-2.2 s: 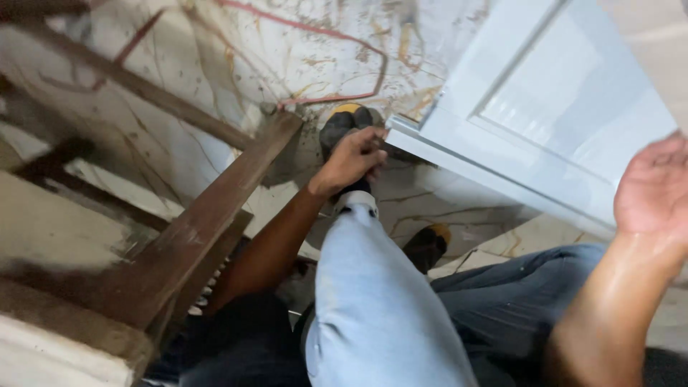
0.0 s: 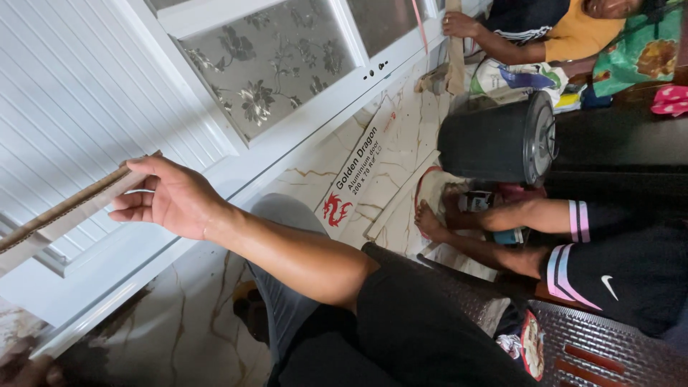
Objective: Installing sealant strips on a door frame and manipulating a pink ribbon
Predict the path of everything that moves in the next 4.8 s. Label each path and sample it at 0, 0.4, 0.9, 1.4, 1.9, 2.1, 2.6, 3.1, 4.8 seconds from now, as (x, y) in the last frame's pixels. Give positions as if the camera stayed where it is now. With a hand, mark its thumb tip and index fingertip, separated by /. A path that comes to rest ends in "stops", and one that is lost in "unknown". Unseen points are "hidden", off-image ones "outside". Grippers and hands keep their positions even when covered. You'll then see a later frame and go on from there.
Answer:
long folded cardboard strip: (54, 224) (51, 228) (38, 241) (37, 249) (36, 247) (34, 247) (16, 257) outside (52, 249)
right hand: (138, 164)/(129, 167) (145, 164)/(136, 166) (145, 170)/(141, 172) (156, 169)/(151, 171) (156, 169)/(151, 172) (154, 169)/(148, 173) (149, 168)/(138, 168) (149, 177)/(128, 178) (190, 167)/(178, 169)

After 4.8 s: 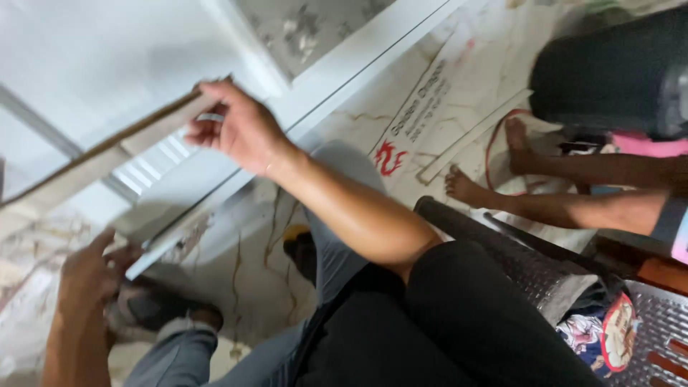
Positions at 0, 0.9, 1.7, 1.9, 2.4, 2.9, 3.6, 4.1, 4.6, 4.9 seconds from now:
long folded cardboard strip: (91, 164) (56, 184) (6, 319) outside (4, 331) (22, 316) (29, 312) (20, 318) (23, 308) (34, 299)
left hand: (105, 232)/(115, 237) (102, 234)/(100, 228) (95, 253)/(81, 236) (89, 271)/(77, 257) (103, 284)/(98, 269) (108, 267)/(103, 237) (98, 273)/(105, 263) (93, 275)/(106, 272) (100, 271)/(115, 266) (110, 266)/(122, 262)
right hand: (211, 87)/(204, 91) (179, 87)/(176, 94) (134, 190)/(139, 194) (146, 215)/(146, 190) (161, 251)/(162, 236) (154, 249)/(147, 237) (92, 230)/(103, 238) (88, 237)/(104, 235) stops

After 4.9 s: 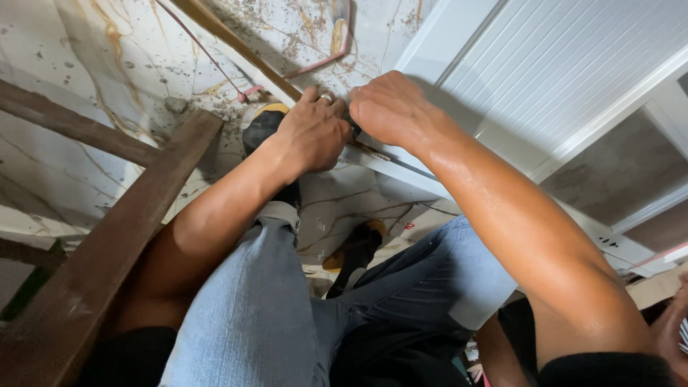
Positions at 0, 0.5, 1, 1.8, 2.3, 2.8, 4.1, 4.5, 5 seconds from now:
long folded cardboard strip: (249, 60) (261, 64) (266, 62) (259, 71) hidden hidden (294, 133) (426, 165) (450, 173)
left hand: (334, 135)/(334, 138) (343, 133)/(336, 127) (341, 123)/(345, 117) (325, 140)/(328, 133) unknown
right hand: (364, 105)/(374, 117) (364, 109)/(376, 118) (368, 104)/(378, 113) (376, 105)/(381, 114) (384, 146)/(363, 127) (386, 127)/(374, 118) (430, 183)/(437, 159) (510, 220)/(521, 201) (510, 221)/(526, 205)

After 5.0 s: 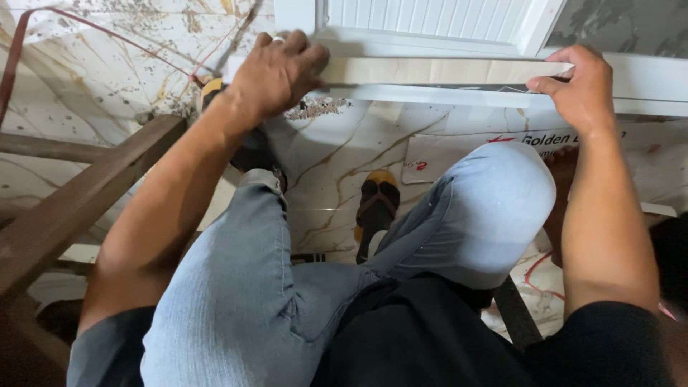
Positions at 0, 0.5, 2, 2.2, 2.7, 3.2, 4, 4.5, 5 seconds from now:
long folded cardboard strip: (398, 72) (417, 74) (417, 81) (416, 81) (393, 77) (374, 74) (318, 78) (336, 87) (396, 84)
left hand: (312, 78)/(313, 52) (335, 79)/(335, 39) (310, 80)/(307, 77) (304, 77)/(302, 75) (293, 70)/(291, 62) (290, 72)/(286, 52) (254, 85)/(239, 67) (267, 76)/(254, 61) (291, 70)/(286, 45)
right hand: (516, 102)/(534, 75) (515, 96)/(535, 68) (439, 101)/(436, 82) (443, 99)/(441, 84) (403, 90)/(396, 68) (374, 94)/(360, 60) (315, 89)/(308, 65) (338, 93)/(330, 75) (433, 97)/(429, 74)

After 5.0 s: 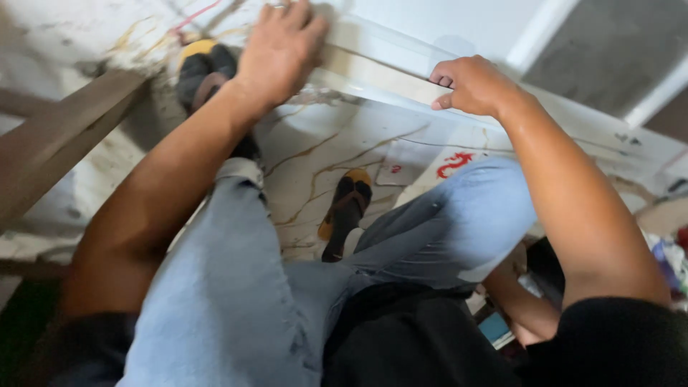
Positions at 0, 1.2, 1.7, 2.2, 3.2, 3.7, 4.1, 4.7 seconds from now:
long folded cardboard strip: (414, 90) (405, 73) (413, 94) (433, 92) (428, 85) (433, 82) (430, 86) (444, 92)
left hand: (312, 54)/(317, 26) (326, 57)/(331, 45) (317, 57)/(317, 57) (331, 59)/(326, 60) (342, 59)/(349, 70) (360, 56)/(358, 51) (360, 69)/(361, 66) (364, 68)/(366, 63)
right hand: (438, 109)/(436, 86) (464, 107)/(468, 84) (458, 116)/(456, 110) (465, 108)/(453, 104) (431, 106)/(423, 92) (441, 97)/(444, 98) (454, 108)/(451, 103) (482, 120)/(485, 110)

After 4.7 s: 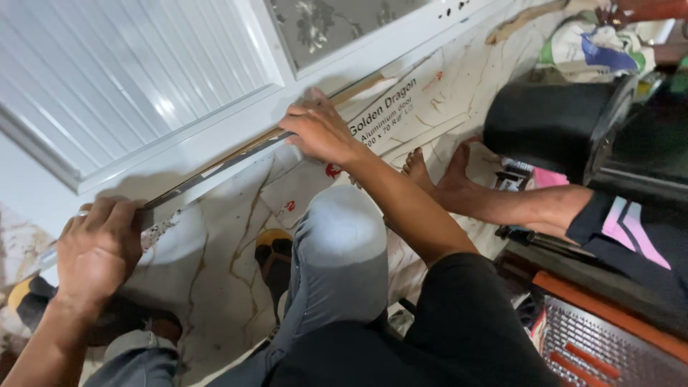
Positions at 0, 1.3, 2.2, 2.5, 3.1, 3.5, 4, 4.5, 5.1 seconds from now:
long folded cardboard strip: (231, 158) (239, 156) (219, 170) (235, 170) (196, 186) (211, 178) (219, 169) (193, 180) (186, 184)
long folded cardboard strip: hidden (413, 138) (474, 70) (438, 66) (437, 66) (435, 82) (435, 82) hidden hidden
left hand: (136, 215)/(136, 207) (143, 225)/(133, 209) (123, 221)/(124, 224) (175, 212)/(167, 201) (135, 263)/(140, 224) (152, 217)/(160, 205) (153, 211)/(166, 194) (50, 269)/(37, 260) (53, 260)/(47, 260)
right hand: (292, 141)/(286, 132) (364, 182)/(370, 185) (448, 102)/(436, 88) (391, 100)/(382, 99) (389, 115)/(397, 115) (316, 148)/(306, 99) (304, 116)/(292, 112) (289, 118)/(281, 116) (267, 134)/(253, 130)

